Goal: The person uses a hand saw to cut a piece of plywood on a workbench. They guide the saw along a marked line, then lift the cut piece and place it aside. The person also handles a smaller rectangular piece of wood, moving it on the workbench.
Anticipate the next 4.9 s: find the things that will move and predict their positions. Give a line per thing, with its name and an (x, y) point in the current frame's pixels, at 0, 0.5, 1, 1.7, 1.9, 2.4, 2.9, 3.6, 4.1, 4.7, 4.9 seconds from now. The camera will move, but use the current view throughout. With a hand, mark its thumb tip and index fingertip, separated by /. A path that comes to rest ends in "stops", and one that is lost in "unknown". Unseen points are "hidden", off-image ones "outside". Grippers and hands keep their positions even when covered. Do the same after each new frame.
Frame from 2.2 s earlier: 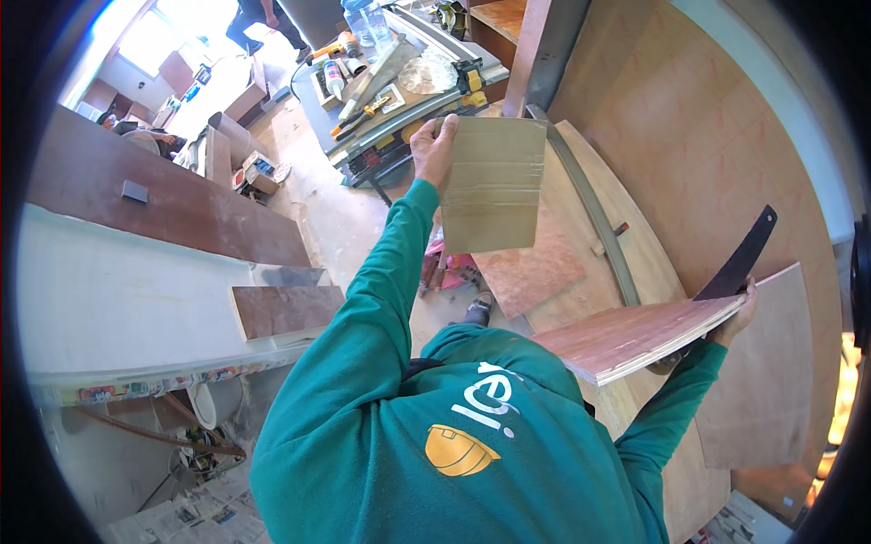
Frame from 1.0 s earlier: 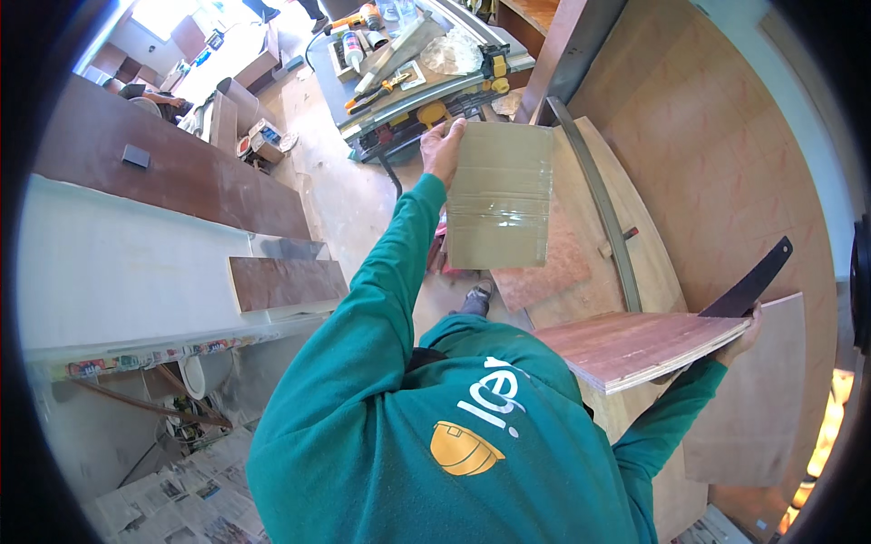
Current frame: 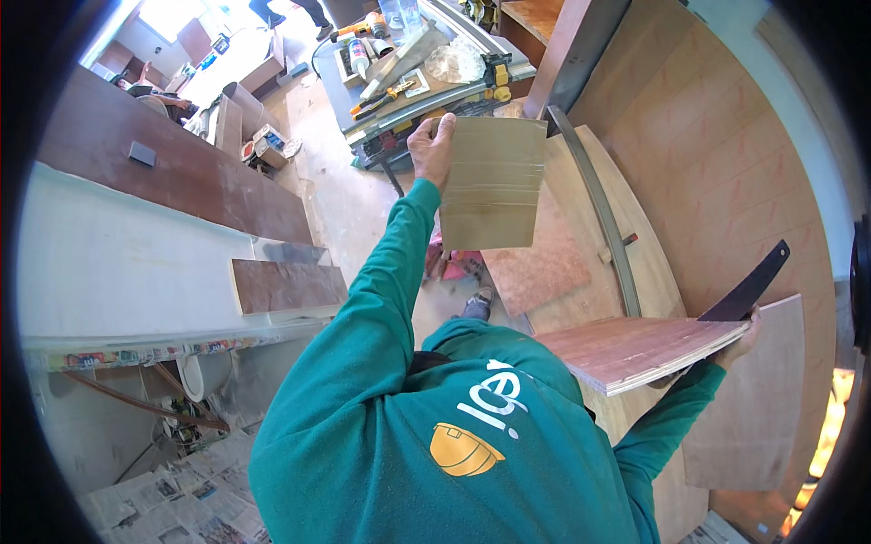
small olive-brown taped rectangular panel: (491, 182) (487, 178) (484, 178) (478, 175) (477, 175) (468, 171) (467, 175) (460, 173) (446, 164) stops
left hand: (450, 115)/(452, 125) (443, 111)/(446, 119) (439, 110)/(441, 123) (429, 109)/(432, 117) (426, 110)/(429, 117) (413, 109)/(417, 119) (411, 116)/(416, 121) (399, 118)/(404, 121) (381, 113)/(387, 119) (379, 112)/(383, 114) (378, 111)/(381, 112)

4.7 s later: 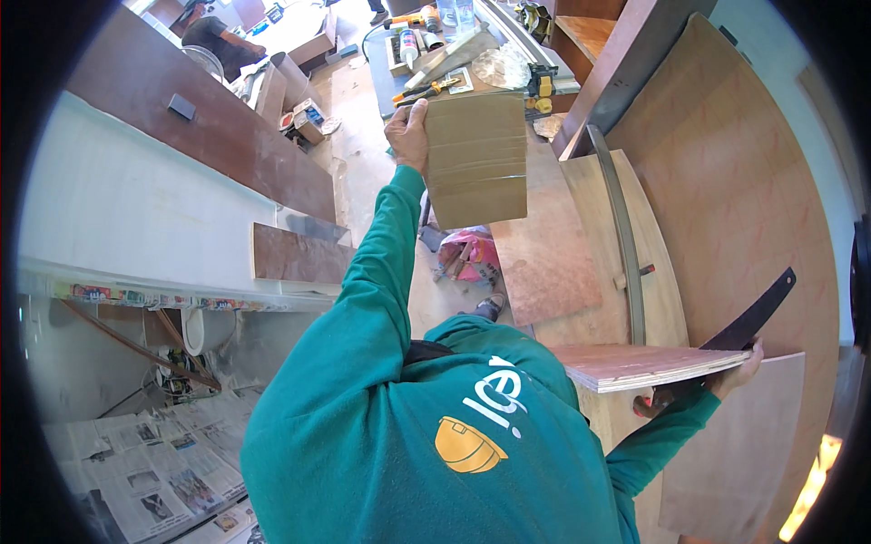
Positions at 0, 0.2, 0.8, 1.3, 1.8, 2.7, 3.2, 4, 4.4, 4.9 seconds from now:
small olive-brown taped rectangular panel: (476, 159) (476, 158) (480, 157) (486, 160) (483, 161) (488, 164) (495, 169) (572, 273) stops
thick reddish plywood board: (642, 364) (643, 363) (643, 366) (639, 372) (634, 374) (635, 377) (636, 378) (627, 411) (676, 349) (660, 367)
hand saw with dark blade: (732, 336) (733, 334) (734, 344) (733, 357) (731, 359) (734, 361) (735, 361) (731, 384) (714, 338) (709, 347)
left hand: (421, 102)/(424, 104) (420, 101)/(423, 102) (425, 98)/(428, 100) (431, 95)/(436, 107) (427, 98)/(431, 104) (434, 103)/(436, 114) (441, 111)/(449, 118) (579, 266)/(582, 253) (638, 389)/(674, 334) (647, 356)/(663, 324)
right hand: (759, 346)/(747, 333) (759, 344)/(746, 333) (758, 357)/(748, 343) (754, 374)/(748, 355) (751, 377)/(746, 356) (752, 379)/(749, 360) (754, 381)/(750, 360) (752, 398)/(749, 372) (759, 341)/(740, 322) (667, 378)/(666, 380)

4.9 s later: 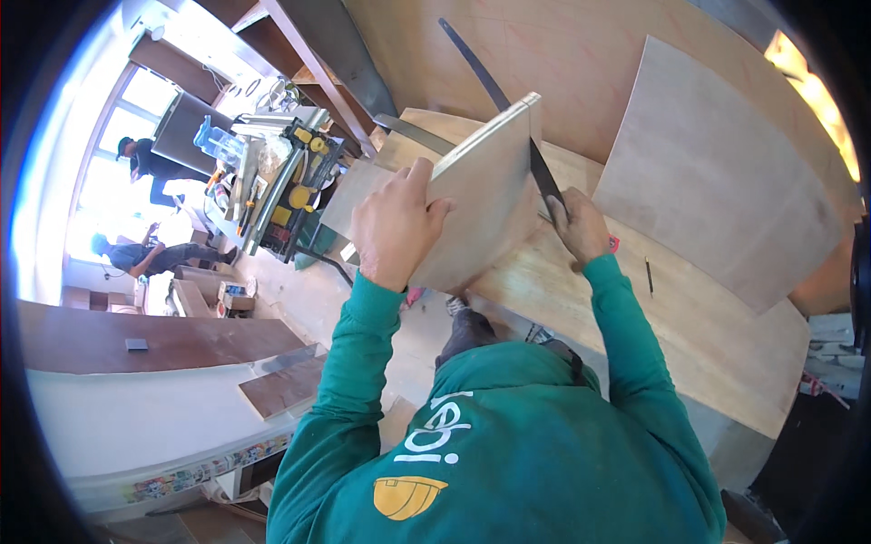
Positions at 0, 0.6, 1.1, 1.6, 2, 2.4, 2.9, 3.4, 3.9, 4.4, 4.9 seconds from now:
thick reddish plywood board: (479, 197) (461, 185) (456, 261) (532, 316) (569, 315) (563, 322) (563, 314) (564, 292) stops
hand saw with dark blade: (524, 136) (654, 315) (648, 330) (673, 326) (668, 319) stops
red tape measure: (614, 245) (614, 245) (614, 245) (614, 245) (614, 245) (617, 249) (625, 271) (566, 430) (598, 392) (663, 385) (636, 362)
left hand: (451, 204)/(424, 173) (407, 134)/(381, 150) (334, 248)/(329, 239) (435, 317)/(430, 324) (483, 314)/(482, 330) (401, 332)/(409, 338) (482, 354)/(474, 355) (483, 314)/(484, 317) (453, 352)/(455, 356) (497, 335)/(504, 338) (454, 275)/(465, 282)
right hand: (553, 198)/(560, 201) (656, 353)/(663, 357) (658, 364)/(665, 356) (685, 366)/(692, 363) (624, 348)/(637, 341) (614, 263)/(638, 246) (617, 276)/(626, 282) (566, 429)/(567, 428) (594, 383)/(594, 384) (651, 370)/(654, 373) (624, 381)/(623, 380)

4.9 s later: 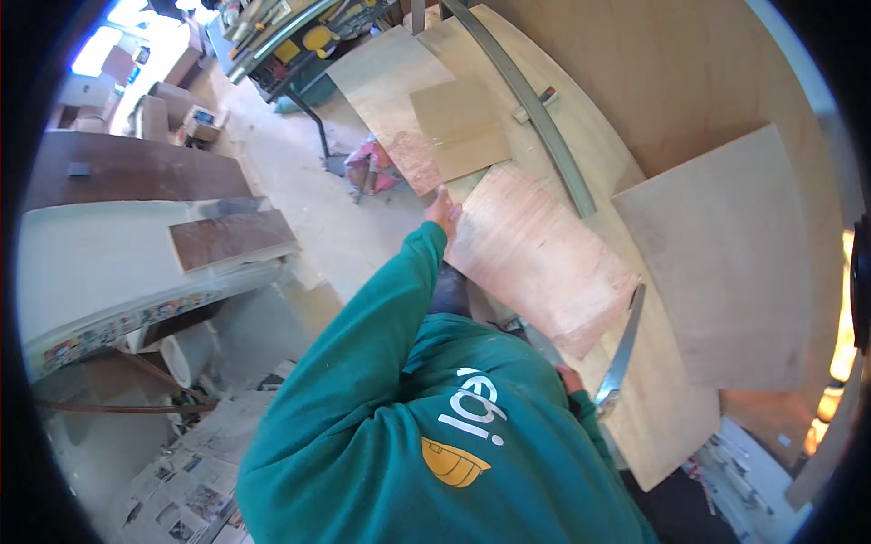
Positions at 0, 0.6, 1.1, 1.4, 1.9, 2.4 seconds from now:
small olive-brown taped rectangular panel: (460, 126) (497, 135) (494, 229) (533, 218) (535, 173) (505, 120)
thick reddish plywood board: (542, 258) (546, 280) stops
red tape measure: (573, 365) (558, 314) (590, 269) (617, 239) (632, 221) (537, 235)
left hand: (441, 185)/(446, 196) (496, 182)/(502, 181) (447, 252)/(447, 232) (416, 216)/(400, 186) (439, 141)/(430, 118) (454, 125)/(422, 87)
right hand: (550, 371)/(548, 370) (560, 278)/(554, 280) (567, 242)/(569, 244) (593, 214)/(596, 219) (615, 186)/(610, 187) (542, 196)/(533, 195)

